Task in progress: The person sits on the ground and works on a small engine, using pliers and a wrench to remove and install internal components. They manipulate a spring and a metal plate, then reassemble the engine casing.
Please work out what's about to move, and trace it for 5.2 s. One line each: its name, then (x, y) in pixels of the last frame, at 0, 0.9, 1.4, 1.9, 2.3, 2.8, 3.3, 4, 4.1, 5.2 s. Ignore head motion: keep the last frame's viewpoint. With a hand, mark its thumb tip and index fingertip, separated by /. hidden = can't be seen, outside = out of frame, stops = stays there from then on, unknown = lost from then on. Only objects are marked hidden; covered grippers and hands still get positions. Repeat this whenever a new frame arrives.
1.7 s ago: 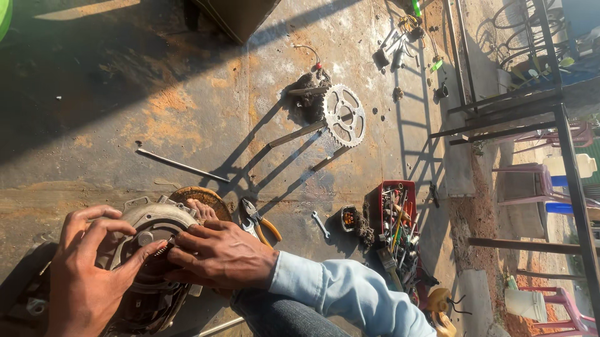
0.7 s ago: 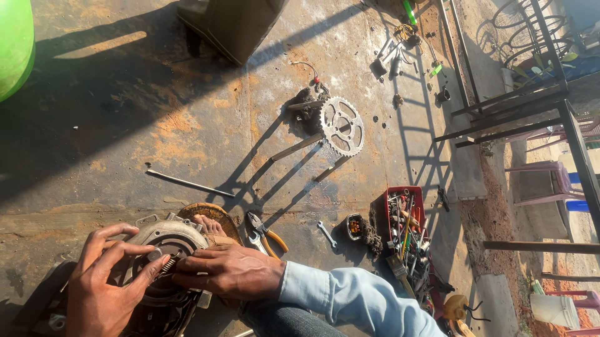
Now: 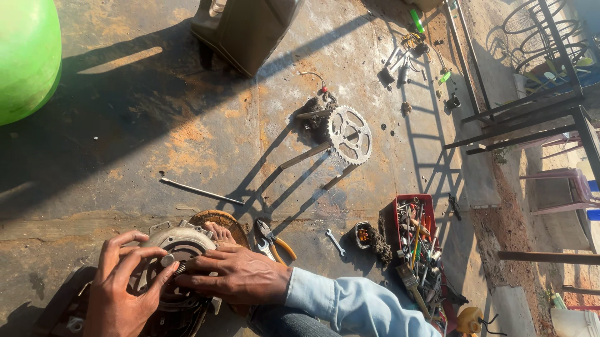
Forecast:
thin metal rod: (202, 192) (202, 192) (202, 192) (202, 192) (208, 190) (220, 182) (101, 333) outside outside outside
left hand: (171, 272)/(160, 260) (176, 272)/(169, 257) (175, 278)/(172, 261) (182, 275)/(166, 259) (186, 269)/(170, 258) (127, 260)/(102, 232) outside outside outside outside
right hand: (205, 295)/(188, 281) (205, 298)/(192, 281) (202, 299)/(188, 286) (215, 258)/(214, 248) (238, 208)/(236, 198) (272, 191)/(264, 187) (200, 254)/(198, 233) (203, 273)/(190, 254) (207, 293)/(187, 272) outside

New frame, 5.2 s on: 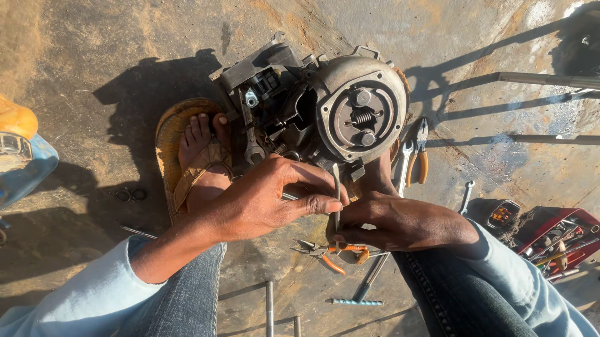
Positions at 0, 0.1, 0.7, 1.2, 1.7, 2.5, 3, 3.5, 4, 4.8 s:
thin metal rod: (337, 197) (332, 193) (226, 124) (273, 100) (285, 97) (274, 103) (265, 108) (272, 100) (278, 105) (266, 118)
left hand: (337, 207)/(346, 197) (332, 190)/(341, 187) (260, 134)/(277, 96) (288, 144)/(281, 130) (296, 142)/(302, 127) (289, 132)/(288, 118) (276, 113)/(284, 97) (275, 122)/(285, 96) (284, 118)/(285, 101) (265, 124)/(264, 102)
right hand: (342, 243)/(338, 240) (342, 240)/(333, 228) (343, 218)/(328, 194) (352, 206)/(341, 184) (356, 198)/(348, 176) (371, 146)/(370, 126) (363, 144)/(375, 129) (365, 144)/(377, 127) (365, 130)/(377, 131) (373, 127)/(385, 143)

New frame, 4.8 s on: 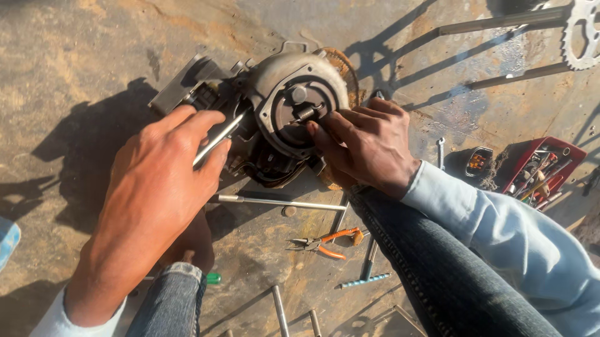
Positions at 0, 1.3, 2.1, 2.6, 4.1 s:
thin metal rod: (217, 139) (226, 137) stops
large open-end wrench: hidden (349, 77) (365, 133) (352, 61) (355, 58)
left hand: (223, 142)/(216, 120) (236, 142)/(226, 119) (234, 137)/(223, 116) (236, 142)/(227, 122) (239, 140)/(229, 121)
right hand: (331, 116)/(347, 128) (367, 75)/(365, 65) (375, 135)/(371, 126) (367, 57)/(365, 42) (373, 52)/(369, 47)

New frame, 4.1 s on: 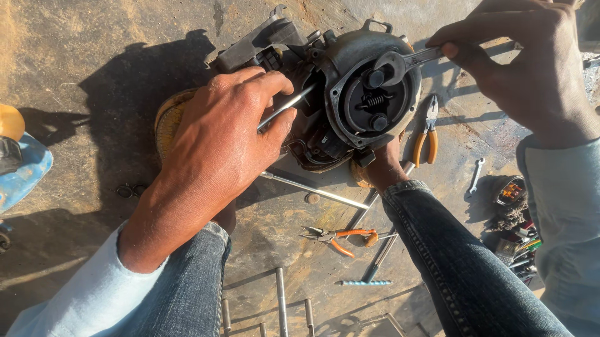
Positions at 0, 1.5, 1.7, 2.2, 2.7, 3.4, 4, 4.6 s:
large open-end wrench: (436, 53) (432, 57) (430, 65) (447, 111) (433, 63) (443, 100) (436, 78) (410, 127)
left hand: (294, 115)/(287, 93) (294, 114)/(287, 93) (293, 115)/(287, 93) (294, 116)/(287, 101) (292, 115)/(278, 112) (292, 108)/(278, 105) stops
right hand: (452, 52)/(449, 45) (442, 55)/(441, 43) (430, 66)/(431, 55) (456, 115)/(452, 100) (439, 66)/(436, 45) (444, 100)/(447, 90) (439, 79)/(445, 65) (415, 140)/(412, 138)

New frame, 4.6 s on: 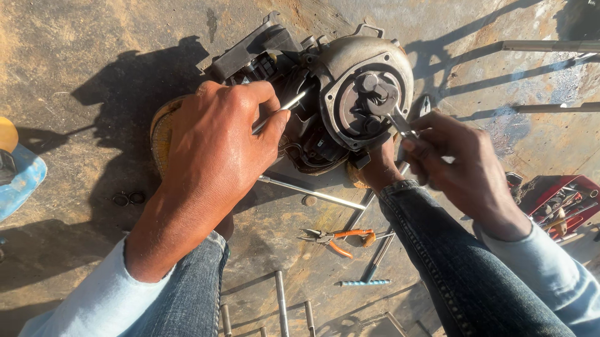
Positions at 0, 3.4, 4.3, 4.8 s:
thin metal rod: (281, 111) (252, 101) (277, 109) (275, 110)
large open-end wrench: (403, 128) (360, 117) (409, 144) (402, 127)
left hand: (286, 115)/(271, 113) (245, 117)/(235, 119) (281, 113)/(266, 118) (279, 118)/(263, 121)
right hand: (408, 141)/(405, 139) (376, 127)/(363, 130) (415, 147)/(413, 138) (408, 128)/(405, 117)

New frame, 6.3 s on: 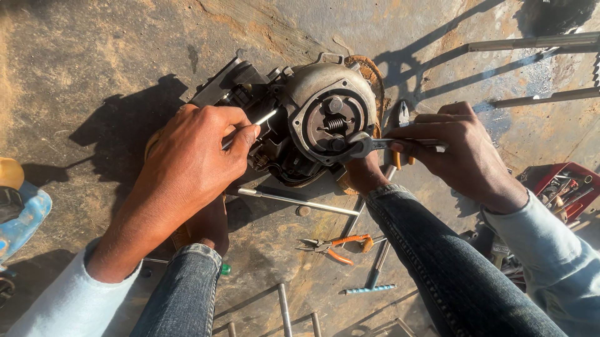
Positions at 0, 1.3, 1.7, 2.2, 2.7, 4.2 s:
thin metal rod: (251, 127) (253, 127) (254, 128) (256, 125) (260, 123) (264, 123)
large open-end wrench: (394, 144) (390, 139) (376, 126) (377, 147) (376, 137) (374, 147)
left hand: (255, 133)/(246, 137) (255, 136)/(247, 133) (259, 134)/(247, 133) (258, 131)/(247, 131) (259, 134)/(227, 156) (259, 129)/(239, 158)
right hand: (397, 151)/(392, 138) (391, 145)/(392, 133) (382, 125)/(385, 111) (375, 147)/(383, 142) (379, 141)/(390, 136) (375, 151)/(385, 156)

